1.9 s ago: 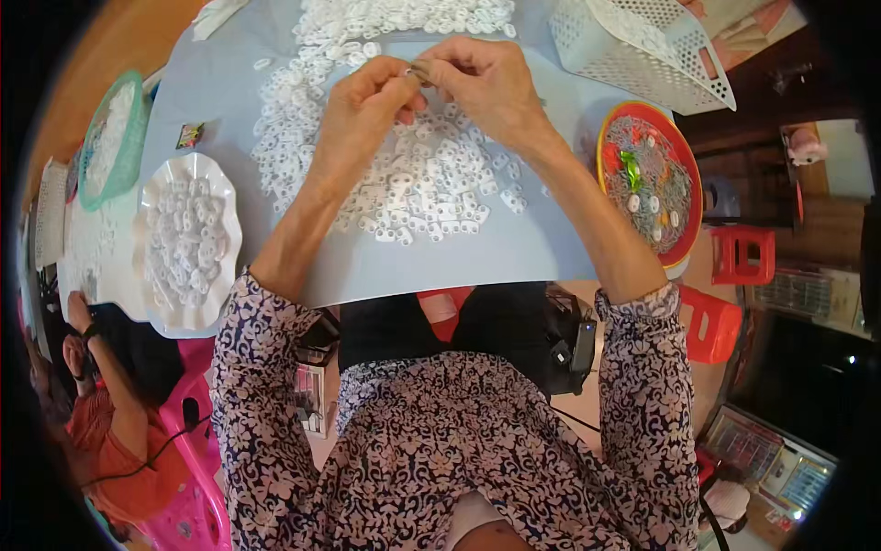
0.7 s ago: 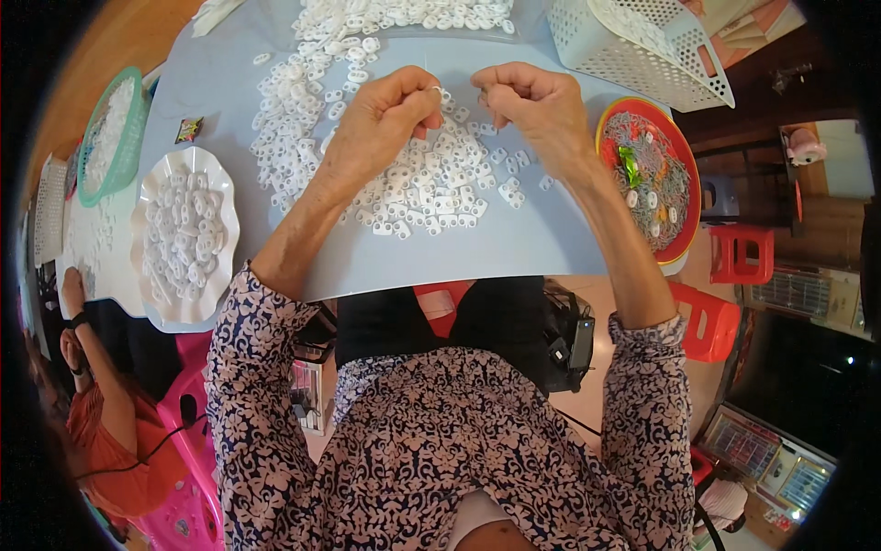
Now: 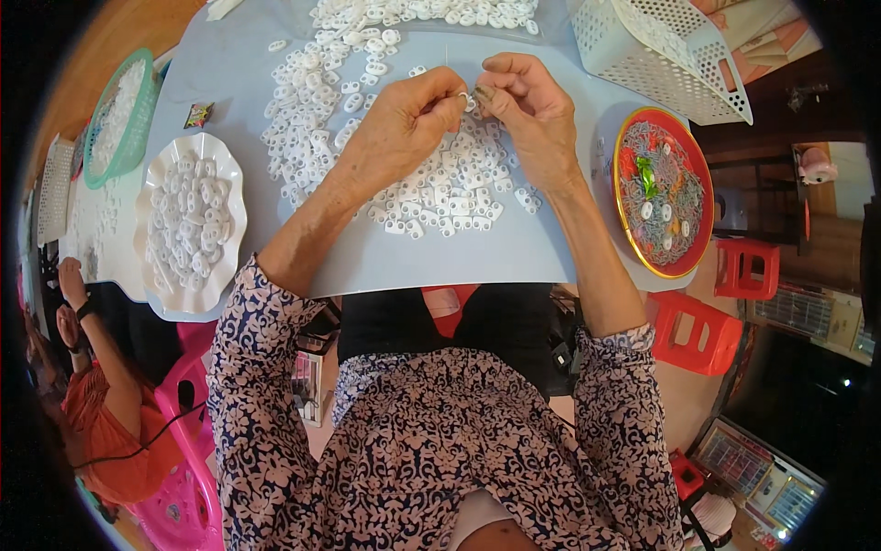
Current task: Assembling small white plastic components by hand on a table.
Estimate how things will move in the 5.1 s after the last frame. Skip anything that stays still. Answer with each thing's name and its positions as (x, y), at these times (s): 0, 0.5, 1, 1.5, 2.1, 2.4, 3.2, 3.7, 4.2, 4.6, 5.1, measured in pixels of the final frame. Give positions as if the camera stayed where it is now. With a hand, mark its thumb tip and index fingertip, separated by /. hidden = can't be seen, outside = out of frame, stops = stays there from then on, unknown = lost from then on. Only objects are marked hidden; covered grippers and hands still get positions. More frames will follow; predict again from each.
small white plastic slider with holes: (467, 101) (468, 98) (472, 94) (471, 96) (511, 72) (504, 73) (491, 81) (482, 84) (480, 83) (469, 96) (462, 105)
white oval plastic housing: hidden hidden hidden hidden hidden hidden hidden hidden (434, 82) (452, 77) (456, 81)
left hand: (458, 102)/(458, 111) (461, 105)/(456, 110) (466, 102)/(464, 102) (463, 106)/(464, 108) (426, 66)/(426, 58) (411, 73)/(418, 66) (383, 106)/(384, 100) (394, 89)/(402, 79) (430, 100)/(435, 84) (434, 73)/(447, 91) (440, 73)/(452, 96)
right hand: (483, 90)/(485, 66) (482, 94)/(481, 83) (483, 92)/(482, 98) (487, 91)/(483, 97) (518, 72)/(512, 75) (510, 76)/(504, 74) (499, 85)/(491, 81) (488, 86)/(484, 86) (489, 87)/(485, 84) (482, 96)/(476, 86) (474, 105)/(471, 83)

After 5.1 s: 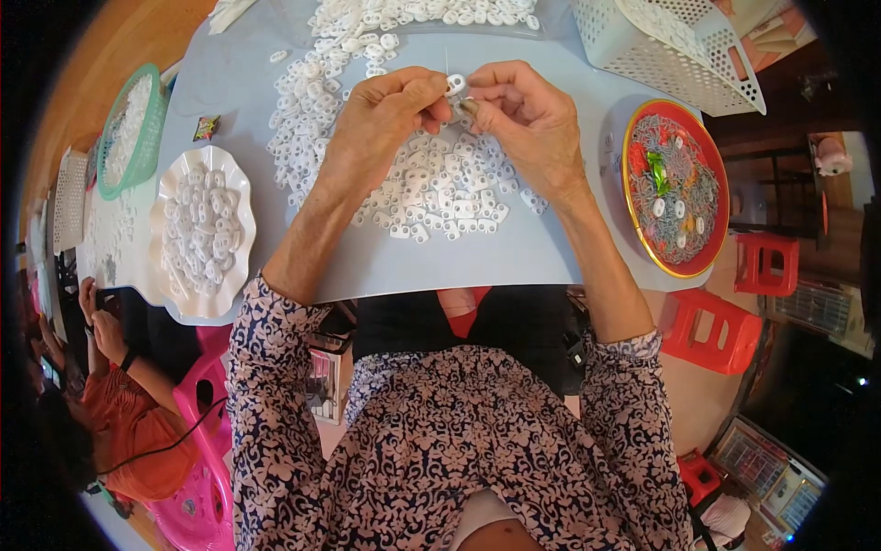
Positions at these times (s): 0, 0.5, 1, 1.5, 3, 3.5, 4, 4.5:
white oval plastic housing: (454, 84) (465, 86) (467, 94) (473, 100) (468, 88) (675, 42) hidden hidden
left hand: (437, 78)/(452, 99) (457, 91)/(459, 111) (448, 89)/(448, 115) (452, 95)/(449, 123) (455, 109)/(455, 126) (434, 93)/(441, 125) (434, 93)/(436, 128) (428, 93)/(430, 128)
right hand: (475, 108)/(470, 85) (479, 103)/(474, 74) (459, 121)/(463, 86) (466, 113)/(471, 91) (490, 85)/(480, 80) (662, 19)/(666, 17) (556, 127)/(559, 126) (550, 117)/(549, 116)

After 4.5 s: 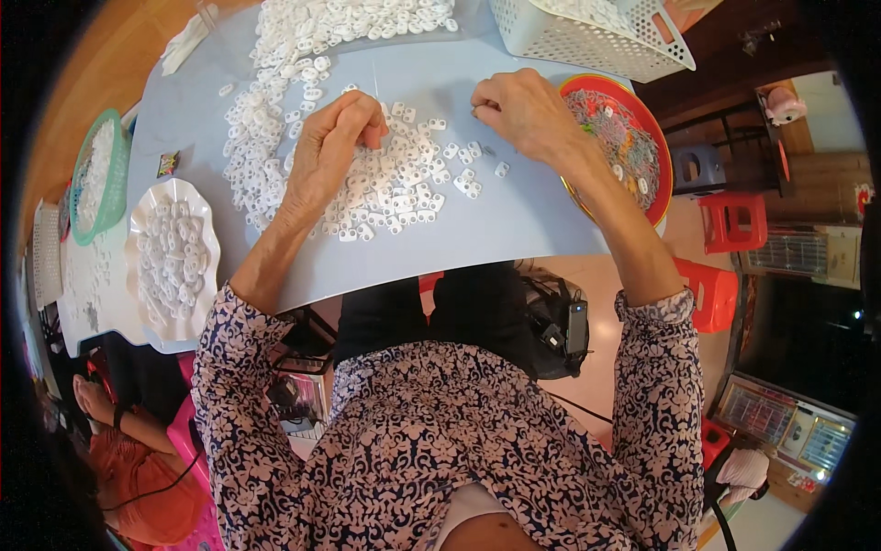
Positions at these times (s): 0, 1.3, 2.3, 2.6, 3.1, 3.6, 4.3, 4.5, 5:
tiny metal spring: hidden hidden hidden hidden (420, 67) (402, 75) (405, 78) stops
left hand: (365, 101)/(373, 133) (322, 85)/(330, 96) (314, 69)/(322, 60) (368, 85)/(368, 85) (396, 96)/(401, 89) (389, 96)/(400, 89) (383, 81)/(394, 86) (386, 82)/(400, 89) (389, 84)/(402, 92)
right hand: (485, 107)/(485, 107) (438, 101)/(436, 97) (418, 88)/(410, 69) (429, 70)/(423, 52) (430, 69)/(425, 56) (412, 76)/(403, 72) (414, 74)/(408, 57) (412, 78)/(405, 57) (411, 81)/(406, 69)

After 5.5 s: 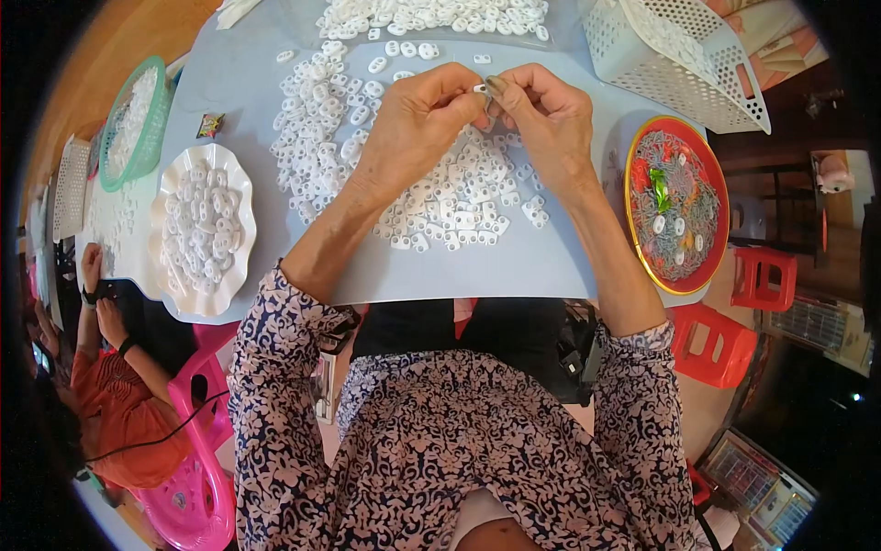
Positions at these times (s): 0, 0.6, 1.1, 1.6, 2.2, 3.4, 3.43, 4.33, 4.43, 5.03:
small white plastic slider with holes: (480, 88) (479, 89) (481, 93) (490, 86) (506, 75) (480, 100) (481, 102) (483, 88) (483, 95) (473, 97)
left hand: (480, 100)/(487, 107) (477, 99)/(486, 107) (478, 99)/(487, 106) (485, 96)/(496, 103) (432, 56)/(445, 59) (465, 96)/(473, 99) (468, 99)/(475, 102) (454, 100)/(463, 113) (445, 90)/(456, 105) (439, 82)/(453, 93)
right hand: (497, 85)/(491, 95) (495, 89)/(490, 96) (500, 82)/(490, 93) (501, 82)/(497, 92) (513, 72)/(505, 76) (493, 93)/(485, 87) (491, 95)/(483, 89) (489, 97)/(483, 90) (489, 101)/(484, 95) (482, 110)/(476, 110)

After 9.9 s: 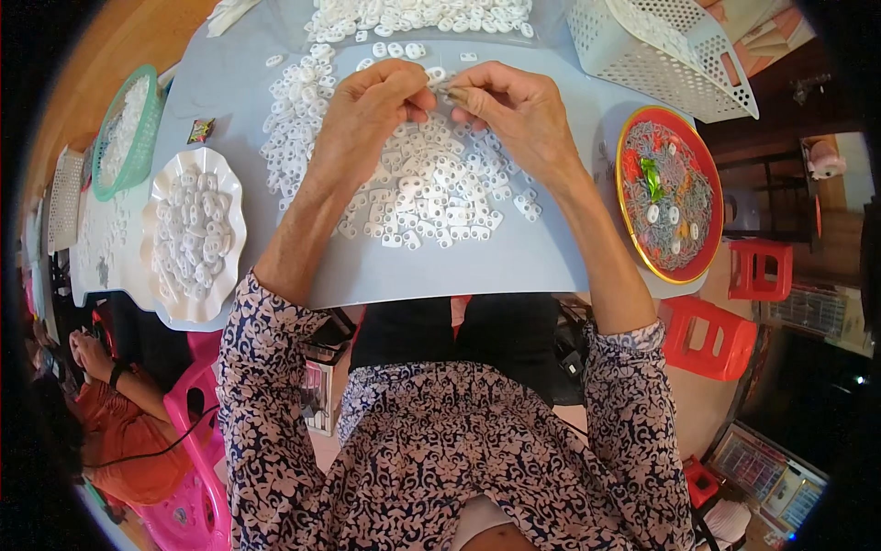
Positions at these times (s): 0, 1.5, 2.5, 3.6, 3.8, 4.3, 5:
white oval plastic housing: (434, 76) (444, 76) (454, 88) (463, 106) (467, 108) (465, 96) hidden
left hand: (414, 72)/(430, 87) (432, 79)/(438, 93) (440, 84)/(440, 114) (445, 100)/(439, 119) (446, 101)/(440, 122) (446, 101)/(446, 125) (401, 70)/(421, 109)
right hand: (458, 95)/(453, 95) (465, 97)/(459, 71) (444, 119)/(448, 77) (453, 125)/(465, 98) (459, 122)/(470, 99) (463, 108)/(457, 93) (603, 66)/(606, 61)

